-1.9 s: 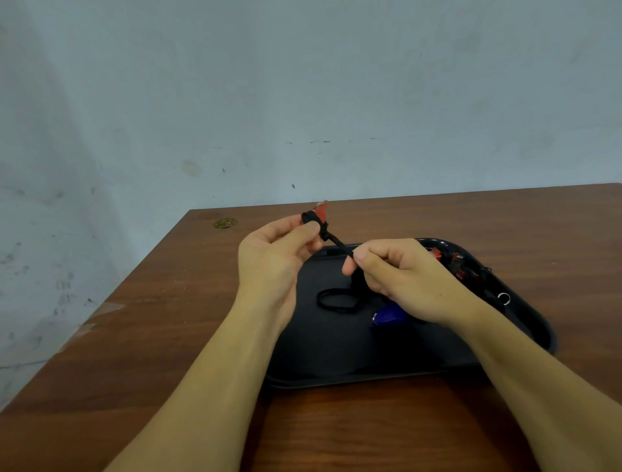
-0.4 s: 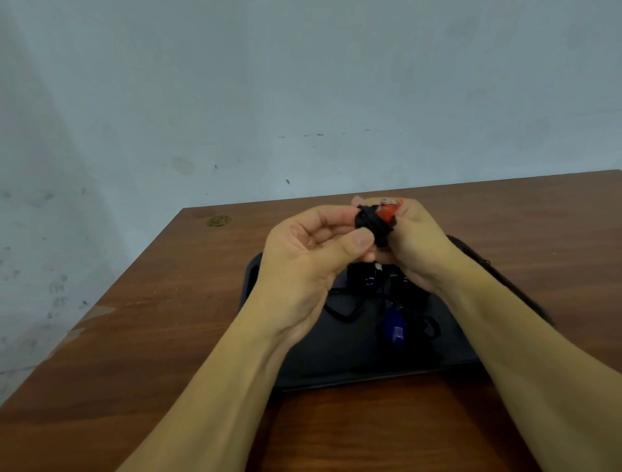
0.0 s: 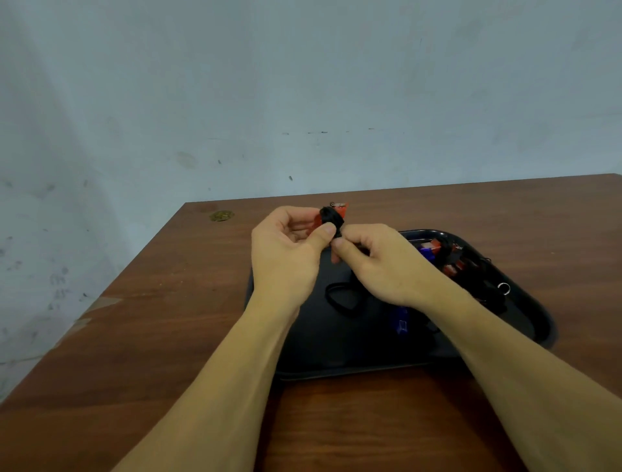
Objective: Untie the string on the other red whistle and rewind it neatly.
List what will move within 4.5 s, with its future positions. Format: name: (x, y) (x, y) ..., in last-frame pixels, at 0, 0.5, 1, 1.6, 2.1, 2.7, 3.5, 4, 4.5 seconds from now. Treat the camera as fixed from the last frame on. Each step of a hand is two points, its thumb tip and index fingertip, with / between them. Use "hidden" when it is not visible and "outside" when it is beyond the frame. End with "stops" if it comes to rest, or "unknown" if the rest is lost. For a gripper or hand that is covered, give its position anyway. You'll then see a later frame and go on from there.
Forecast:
red whistle with black string: (330, 217) (343, 228) (370, 242) (373, 231) (377, 239) (371, 223) (366, 239) (362, 250) (345, 251)
left hand: (327, 228)/(318, 215) (341, 235)/(341, 224) (372, 250)/(372, 229) (359, 225)/(358, 253) (370, 237)/(361, 242) (371, 221)/(387, 205) (372, 243)/(374, 208) (385, 260)/(371, 210) (372, 260)/(352, 230)
right hand: (335, 241)/(335, 265) (352, 231)/(359, 254) (367, 203)/(370, 221) (373, 194)/(374, 212) (366, 205)/(371, 225) (375, 194)/(369, 213) (369, 213)/(355, 229) (369, 225)/(354, 240) (361, 243)/(348, 240)

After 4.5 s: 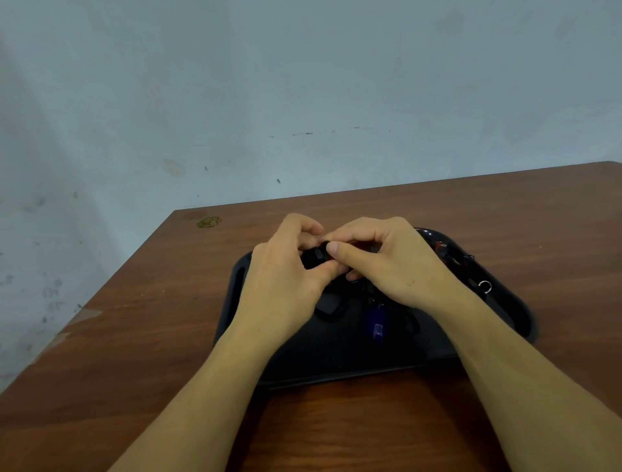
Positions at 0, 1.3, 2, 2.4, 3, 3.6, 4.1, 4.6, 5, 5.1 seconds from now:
red whistle with black string: (319, 255) (351, 258) (343, 245) (338, 245) (320, 240) (314, 233) (313, 234) (311, 239) (314, 245) (306, 250)
left hand: (346, 264)/(325, 233) (342, 258)/(351, 245) (333, 245)/(343, 232) (334, 250)/(339, 232) (328, 245)/(327, 229) (321, 233)/(322, 221) (310, 229)/(308, 225) (305, 227)/(316, 228) (315, 241)/(310, 239) (317, 248)/(308, 246)
right hand: (334, 246)/(322, 244) (352, 226)/(341, 263) (359, 231)/(348, 247) (364, 234)/(353, 249) (349, 227)/(348, 244) (336, 231)/(334, 231) (333, 239)/(323, 228) (326, 238)/(320, 227) (343, 236)/(342, 229) (350, 236)/(344, 233)

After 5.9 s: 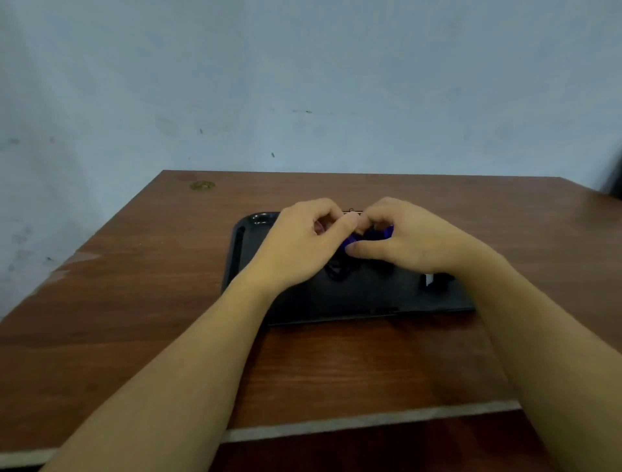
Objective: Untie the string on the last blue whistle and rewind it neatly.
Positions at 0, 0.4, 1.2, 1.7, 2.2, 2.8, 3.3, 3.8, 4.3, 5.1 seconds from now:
blue whistle with black string: (374, 234) (347, 204) (323, 186) (343, 192) (343, 163) (323, 171) (363, 211) (365, 211) (366, 211) (386, 207)
left hand: (356, 215)/(350, 233) (341, 204)/(336, 208) (304, 186)/(297, 197) (321, 182)/(328, 192) (334, 184)/(342, 199) (305, 187)/(320, 185) (343, 220)/(352, 220) (359, 202)/(364, 222) (364, 210)/(364, 227) (360, 210)/(369, 226)
right hand: (344, 246)/(353, 245) (349, 186)/(342, 218) (358, 211)/(352, 213) (337, 199)/(334, 174) (364, 181)/(349, 202) (344, 198)/(342, 212) (360, 180)/(366, 209) (362, 170)/(363, 194) (357, 173)/(356, 202) (371, 167)/(370, 194)

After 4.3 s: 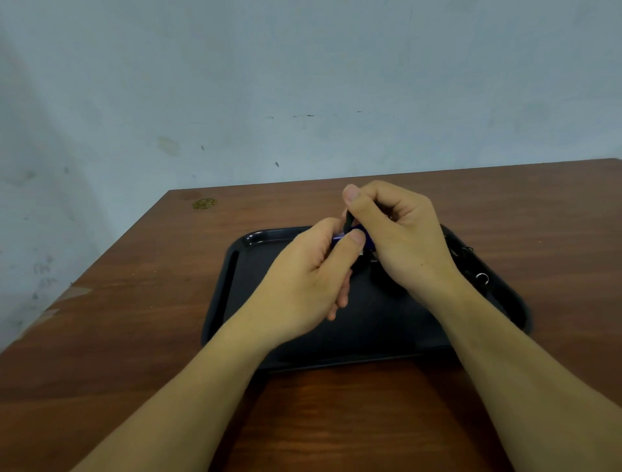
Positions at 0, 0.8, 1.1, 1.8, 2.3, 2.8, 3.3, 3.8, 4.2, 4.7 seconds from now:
blue whistle with black string: (358, 237) (380, 232) (386, 230) (378, 209) (312, 183) (324, 174) (354, 237) (364, 217) (323, 203) (354, 237)
left hand: (359, 233)/(360, 253) (353, 234)/(367, 251) (357, 230)/(374, 251) (357, 230)/(372, 255) (288, 197)/(309, 218) (303, 191)/(327, 207) (334, 236)/(339, 250) (329, 219)/(346, 233) (300, 219)/(326, 228) (332, 232)/(331, 246)
right hand: (349, 189)/(349, 223) (364, 180)/(365, 214) (373, 182)/(371, 216) (352, 189)/(346, 212) (356, 201)/(343, 221) (345, 208)/(324, 224) (345, 211)/(355, 222) (351, 199)/(352, 222) (331, 229)/(324, 235) (340, 200)/(344, 221)

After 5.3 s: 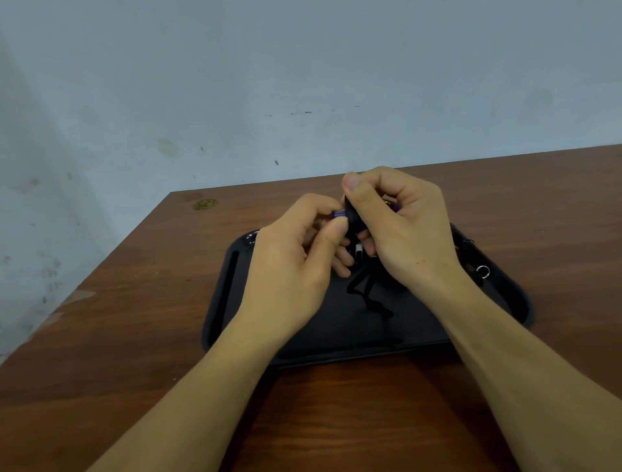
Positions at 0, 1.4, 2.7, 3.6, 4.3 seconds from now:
blue whistle with black string: (354, 213) (361, 198) (373, 224) (316, 219) (353, 232)
left hand: (337, 217)/(346, 217) (329, 209)/(344, 204) (333, 224)/(351, 228) (297, 214)/(298, 219) (330, 228)/(333, 229)
right hand: (350, 175)/(347, 208) (350, 203)/(351, 226) (362, 195)/(364, 227) (330, 217)/(332, 231) (360, 195)/(347, 194)

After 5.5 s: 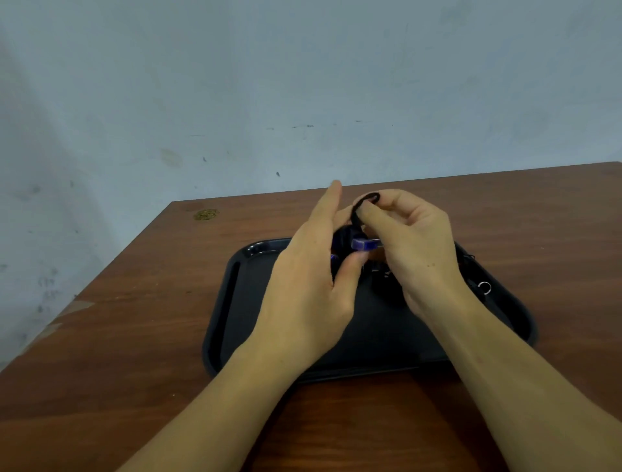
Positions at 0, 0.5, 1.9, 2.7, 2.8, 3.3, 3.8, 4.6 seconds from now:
blue whistle with black string: (356, 244) (331, 257) (326, 235) (330, 217) (338, 221) (339, 231) (336, 235) (334, 243)
left hand: (365, 253)/(341, 171) (347, 266)/(346, 215) (317, 220)/(331, 221) (330, 229)/(333, 197) (338, 233)/(340, 197) (337, 237)/(337, 203) (335, 241)/(336, 214) (342, 249)/(340, 233)
right hand: (360, 205)/(354, 206) (334, 238)/(330, 233) (339, 234)/(333, 226) (352, 222)/(338, 222) (357, 216)/(340, 213) (355, 222)/(355, 207) (349, 232)/(354, 206) (345, 235)/(350, 221)

